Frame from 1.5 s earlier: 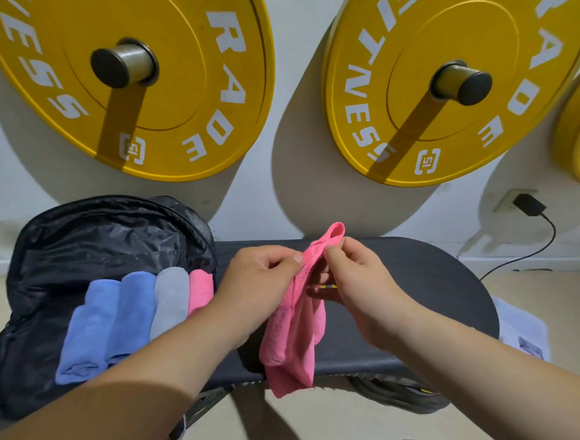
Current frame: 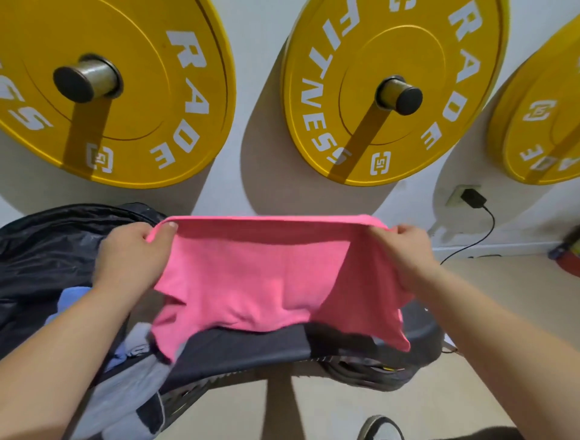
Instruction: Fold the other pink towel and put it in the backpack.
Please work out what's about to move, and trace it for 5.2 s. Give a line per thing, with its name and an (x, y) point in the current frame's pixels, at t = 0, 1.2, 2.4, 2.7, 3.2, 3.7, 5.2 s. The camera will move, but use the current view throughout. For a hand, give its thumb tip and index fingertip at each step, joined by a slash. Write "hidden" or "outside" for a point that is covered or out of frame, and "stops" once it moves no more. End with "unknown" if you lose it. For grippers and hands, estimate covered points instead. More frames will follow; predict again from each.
pink towel: (281, 272) (274, 312) (269, 317) (254, 326) (256, 268) (284, 282) (269, 305)
left hand: (169, 226)/(147, 258) (272, 266)/(274, 256) (275, 263)/(289, 265) (214, 221)/(230, 216) (185, 226)/(197, 222) (202, 227)/(213, 227) (205, 287)/(215, 289)
right hand: (371, 227)/(385, 239) (285, 272)/(285, 258) (273, 263)/(269, 271) (295, 304)/(305, 307) (335, 227)/(339, 237) (350, 212)/(348, 218) (321, 280)/(318, 278)

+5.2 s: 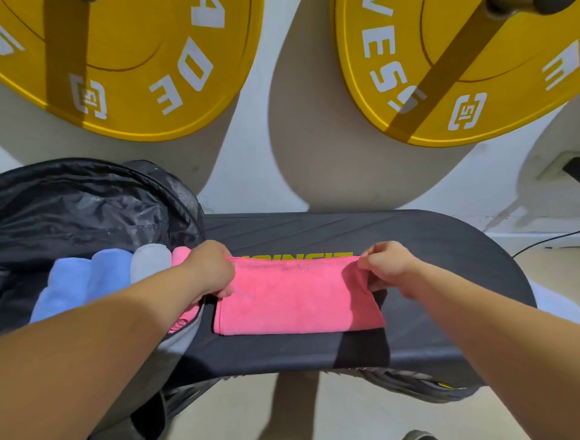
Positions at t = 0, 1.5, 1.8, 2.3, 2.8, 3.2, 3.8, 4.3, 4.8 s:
pink towel: (297, 296) (287, 285) (281, 281) (285, 284) (289, 280) (284, 285) (268, 294) stops
left hand: (220, 267)/(232, 271) (331, 328)/(316, 323) (328, 309)/(321, 319) (323, 311)/(318, 317) (341, 350)/(334, 310) (304, 350)/(310, 339) (255, 360)/(268, 348) (250, 356)/(240, 373) (245, 359)/(259, 356)
right hand: (365, 269)/(361, 266) (345, 288)/(340, 296) (348, 307)/(328, 290) (358, 305)/(337, 285) (374, 282)/(359, 278) (331, 313)/(344, 316) (299, 361)/(291, 335) (304, 351)/(314, 358) (306, 333)/(320, 331)

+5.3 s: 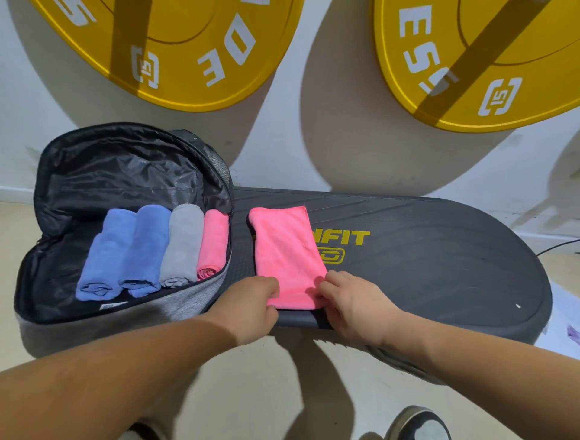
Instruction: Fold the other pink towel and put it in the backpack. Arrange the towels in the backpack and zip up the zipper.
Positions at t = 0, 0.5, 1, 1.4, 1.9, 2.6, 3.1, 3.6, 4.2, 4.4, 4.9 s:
pink towel: (287, 257) (284, 269) (281, 263) (285, 259) (283, 260) (282, 258) (276, 261) (245, 238) outside outside outside
left hand: (269, 306)/(271, 302) (256, 298)/(252, 294) (263, 300)/(272, 293) (260, 299)/(266, 297) (266, 281)/(267, 273) (269, 280)/(269, 272) (266, 269)/(264, 272) (271, 263)/(260, 251) (69, 208)/(59, 211) (52, 254)/(48, 238) (75, 249)/(85, 245)
right hand: (328, 310)/(322, 298) (321, 294)/(325, 292) (311, 297)/(313, 286) (310, 270)/(327, 274) (308, 272)/(315, 271) (301, 279)/(302, 254) (287, 245)/(308, 261) (270, 223)/(289, 220) (126, 211)/(158, 207) (123, 263)/(147, 230) (119, 272)/(149, 226)

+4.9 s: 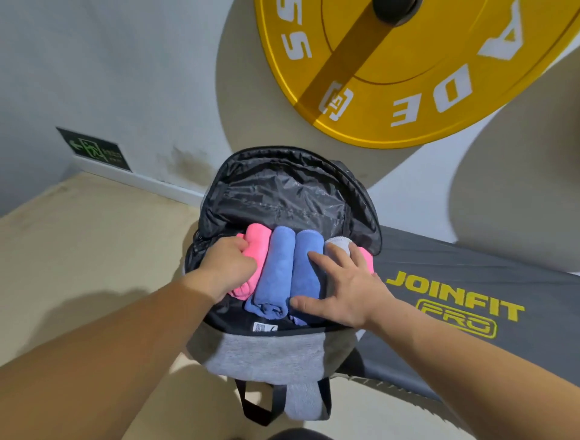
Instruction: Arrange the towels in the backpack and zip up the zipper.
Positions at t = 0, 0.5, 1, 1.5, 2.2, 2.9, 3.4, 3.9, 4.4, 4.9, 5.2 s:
pink towel: (254, 258) (273, 250) stops
pink towel: (366, 260) (366, 260) (366, 260) (366, 260) (356, 244) (341, 248) stops
rolled gray towel: (337, 252) (337, 252) (337, 252) (337, 252) (337, 252) (311, 260) (320, 238) (315, 244) (308, 236) stops
rolled darker blue towel: (307, 274) (307, 274) (307, 274) (307, 274) (307, 274) (307, 274) (307, 274) (307, 274) (282, 277) (281, 246) (279, 241)
left hand: (245, 264)/(250, 261) (366, 309)/(358, 278) (359, 304)/(362, 275) (356, 302)/(353, 267) (340, 256)/(342, 241) (323, 312)/(326, 273) (322, 264)/(322, 255) (318, 271)/(321, 251) (314, 279)/(292, 272) (284, 275)/(293, 256) (283, 249)/(285, 246)
right hand: (294, 302)/(308, 254) (377, 233)/(377, 223) (373, 218)/(384, 226) (371, 218)/(374, 216) (354, 204)/(354, 210) (350, 206)/(357, 213) (362, 200)/(368, 199) (341, 201)/(341, 202) (333, 220)/(324, 202) (306, 200)/(307, 199) (312, 200)/(316, 201)

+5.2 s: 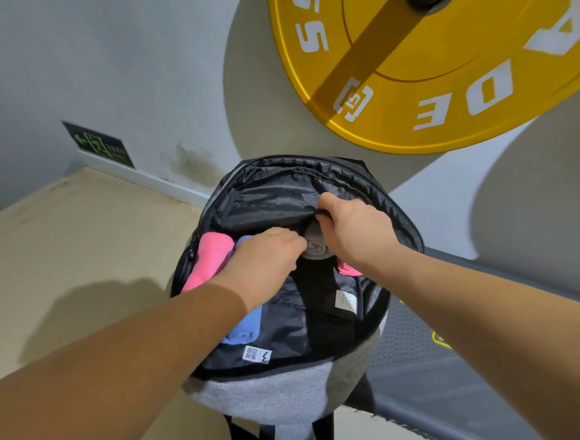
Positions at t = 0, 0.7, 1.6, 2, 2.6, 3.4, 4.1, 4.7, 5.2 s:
pink towel: (207, 263) (207, 263) (206, 261) (267, 256) (281, 252) (282, 238) (282, 227) stops
rolled darker blue towel: (282, 251) (277, 237) (277, 237) (277, 237) (277, 237) (277, 237) (313, 230) (341, 225) (348, 228)
rolled light blue towel: (243, 295) (253, 256) (310, 257) (310, 257) (310, 257) (322, 249) (319, 232) stops
gray and black backpack: (290, 287) (292, 285) (295, 284) (335, 292) (352, 296) (346, 296) (348, 291) (345, 283) (346, 285)
left hand: (287, 262)/(289, 258) (243, 272)/(254, 259) (207, 289)/(209, 246) (262, 288)/(272, 246) (268, 273)/(274, 229) (333, 271)/(322, 240) (327, 250)/(333, 246) (337, 234)/(338, 239) (356, 232)/(347, 219)
right hand: (322, 208)/(325, 210) (300, 201)/(304, 204) (290, 212)/(282, 199) (362, 220)/(348, 188) (321, 200)/(319, 191) (336, 216)/(340, 210) (358, 194)/(351, 189) (378, 175)/(369, 175) (379, 186)/(377, 176)

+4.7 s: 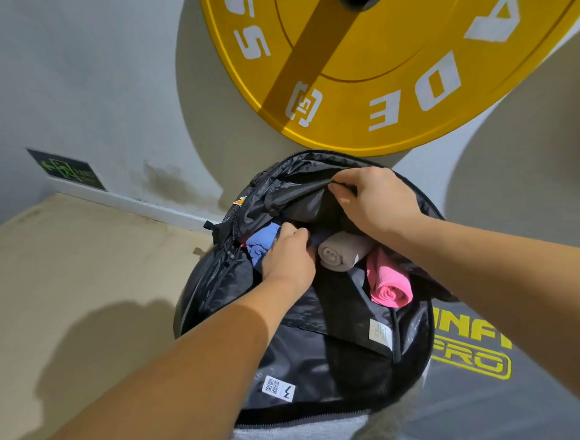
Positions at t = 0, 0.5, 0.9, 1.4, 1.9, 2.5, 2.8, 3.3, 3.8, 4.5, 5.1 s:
rolled darker blue towel: (304, 236) (310, 239) (311, 238) (317, 247) (314, 248) (310, 263) (310, 263) hidden hidden hidden hidden
gray and black backpack: (310, 299) (309, 302) (311, 301) (309, 301) (307, 301) (310, 304) (310, 308) (304, 329) (307, 305) (309, 306) (310, 320)
left hand: (304, 245)/(304, 251) (321, 242)/(312, 228) (319, 247)/(319, 232) (328, 253)/(304, 238) (320, 254)/(312, 232) (363, 279)/(362, 261) (318, 278)/(321, 258) (210, 236)/(183, 267) (209, 258)/(220, 242) (206, 257)/(208, 263) (216, 403)/(210, 420)
right hand: (334, 181)/(327, 181) (335, 193)/(333, 183) (349, 206)/(332, 208) (344, 222)/(318, 196) (370, 244)/(360, 210) (389, 237)/(395, 218) (364, 206)/(410, 177) (287, 408)/(334, 394) (243, 354)/(241, 258) (233, 299)/(259, 272) (227, 290)/(224, 267)

